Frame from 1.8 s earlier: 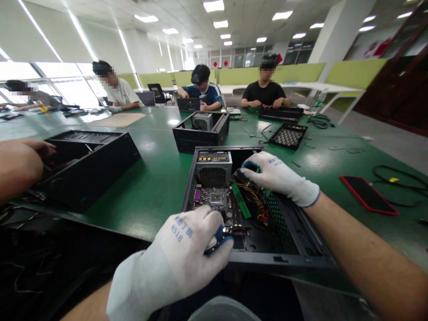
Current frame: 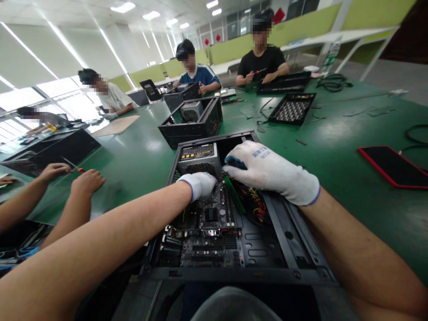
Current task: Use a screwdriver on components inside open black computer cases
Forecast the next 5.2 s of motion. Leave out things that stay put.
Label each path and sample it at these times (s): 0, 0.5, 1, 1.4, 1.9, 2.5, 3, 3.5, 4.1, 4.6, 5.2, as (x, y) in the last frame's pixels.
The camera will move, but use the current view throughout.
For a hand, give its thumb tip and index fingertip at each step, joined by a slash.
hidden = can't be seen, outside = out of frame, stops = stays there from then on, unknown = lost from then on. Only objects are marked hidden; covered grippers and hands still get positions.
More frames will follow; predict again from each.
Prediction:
black computer case with green memory stick: (229, 214) (228, 215) (230, 215) (232, 210) (233, 207) (165, 201) (80, 183) stops
black computer case with yellow-labelled power supply: (192, 122) (192, 122) (192, 122) (192, 122) (192, 122) (192, 122) (192, 122) (191, 134) (198, 168) (210, 202) (218, 210)
left hand: (209, 197)/(215, 188) (209, 199)/(216, 188) (209, 203)/(215, 192) (217, 197)/(216, 184) (220, 204)/(211, 207) (50, 183)/(73, 185) (173, 225)/(178, 222) (169, 223)/(176, 224) (162, 225)/(166, 229) (179, 232)/(176, 238) (184, 248)/(179, 258)
right hand: (225, 169)/(229, 163) (225, 169)/(229, 163) (225, 170)/(229, 163) (227, 163)/(230, 155) (271, 186)/(273, 160) (169, 181)/(177, 159) (157, 165)/(166, 146) (186, 142)/(191, 134) (194, 187)/(206, 181) (220, 266)/(224, 255) (207, 237)/(212, 224)

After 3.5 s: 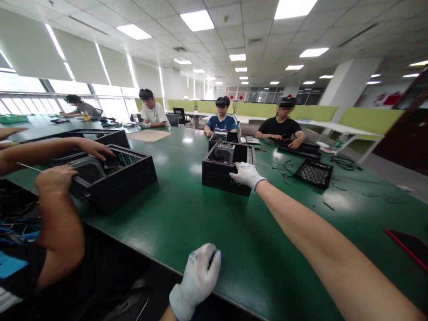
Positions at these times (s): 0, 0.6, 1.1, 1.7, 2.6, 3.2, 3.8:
black computer case with yellow-labelled power supply: (229, 167) (244, 202) (277, 243) (286, 254) (295, 256) (293, 254) (288, 261)
dark CPU cooler fan with red hub label: hidden (273, 234) (273, 234) (273, 234) (267, 227) (277, 211) (298, 215)
left hand: (216, 252)/(218, 255) (219, 252)/(220, 259) (274, 266)/(264, 271) (278, 286)/(272, 296) (279, 286)/(270, 292) (278, 286)/(271, 295) (275, 264)/(278, 263)
right hand: (230, 174)/(234, 168) (254, 221)/(262, 218) (316, 319)/(314, 307) (299, 280)/(294, 267) (267, 242)/(264, 236) (273, 214)/(274, 211) (282, 210)/(280, 206)

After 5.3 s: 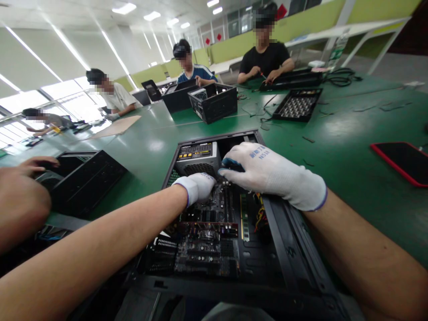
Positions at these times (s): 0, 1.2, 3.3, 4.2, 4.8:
black computer case with yellow-labelled power supply: (227, 223) (226, 224) (163, 194) (70, 184) (70, 184)
black computer case with green motherboard and red card: (213, 103) (213, 103) (213, 103) (205, 117) (207, 123)
left hand: (209, 197)/(215, 187) (209, 201)/(216, 187) (188, 264)/(192, 251) (181, 221)/(182, 225) (179, 219)/(182, 224)
right hand: (221, 173)/(227, 168) (222, 173)/(227, 167) (159, 166)/(166, 156) (206, 127)/(207, 118) (205, 130)/(208, 123)

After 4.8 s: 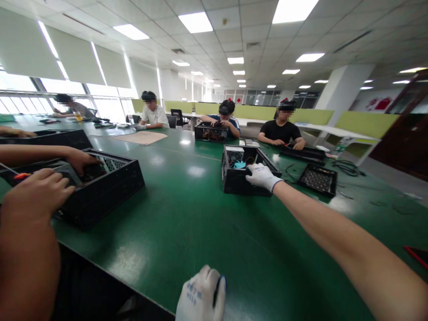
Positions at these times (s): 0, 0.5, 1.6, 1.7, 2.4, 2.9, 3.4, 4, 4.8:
black computer case with green motherboard and red card: (247, 170) (267, 218) (300, 297) (303, 299) (313, 302) (309, 298) (312, 298) (299, 288) (280, 288)
turquoise CPU cooler fan: (239, 165) (239, 165) (239, 165) (239, 165) (250, 243) (283, 237) (274, 219) (283, 221) (271, 223)
left hand: (218, 277)/(219, 284) (220, 281)/(220, 280) outside outside outside outside outside outside (258, 265)/(262, 245)
right hand: (246, 176)/(248, 171) (262, 250)/(261, 233) outside outside (270, 273)/(269, 275) (298, 268)/(302, 266) (278, 227)/(280, 221) (290, 234)/(293, 226) (292, 239)/(289, 227)

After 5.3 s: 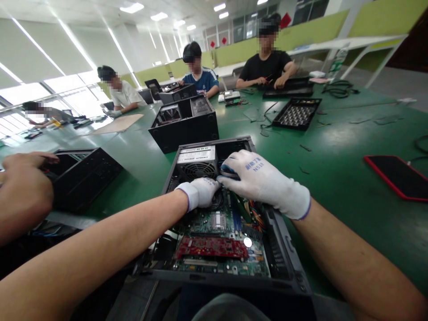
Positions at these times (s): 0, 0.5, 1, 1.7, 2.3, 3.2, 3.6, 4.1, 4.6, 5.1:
black computer case with green motherboard and red card: (219, 217) (219, 217) (221, 217) (218, 215) (213, 221) (216, 212) (224, 211) (225, 213) (177, 196) (78, 179)
left hand: (211, 201)/(219, 189) (214, 199)/(220, 189) (212, 202)/(216, 191) (211, 202)/(216, 190) (212, 204)/(215, 193) (210, 206)/(217, 189) (218, 205)/(221, 187) (221, 197)/(215, 198) (184, 288)/(187, 270) (186, 224)/(189, 225)
right hand: (219, 181)/(225, 170) (219, 179)/(227, 171) (219, 181)/(225, 171) (219, 180)/(227, 173) (219, 181)/(225, 172) (220, 179)/(225, 171) (238, 173)/(247, 150) (258, 197)/(256, 173) (182, 179)/(186, 167) (147, 180)/(160, 162)

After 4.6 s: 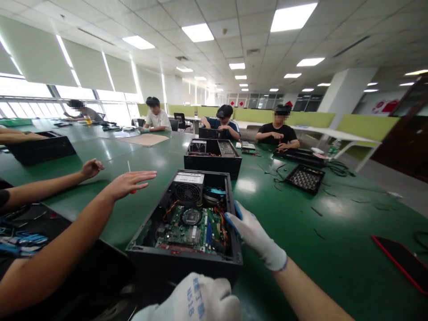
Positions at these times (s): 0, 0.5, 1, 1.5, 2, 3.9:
black computer case with green motherboard and red card: (191, 225) (109, 179) stops
large black computer case with blue motherboard: (213, 158) (213, 158) (213, 158) (212, 159) (212, 160) (265, 263)
left hand: outside/(232, 307) (209, 258)/(210, 261) (208, 259)/(205, 263) (147, 196)/(148, 196) (145, 185)/(147, 183) outside
right hand: (226, 210)/(224, 199) (186, 201)/(194, 187) (214, 171)/(216, 161) (216, 163)/(218, 158) (216, 165)/(217, 159) outside/(292, 318)

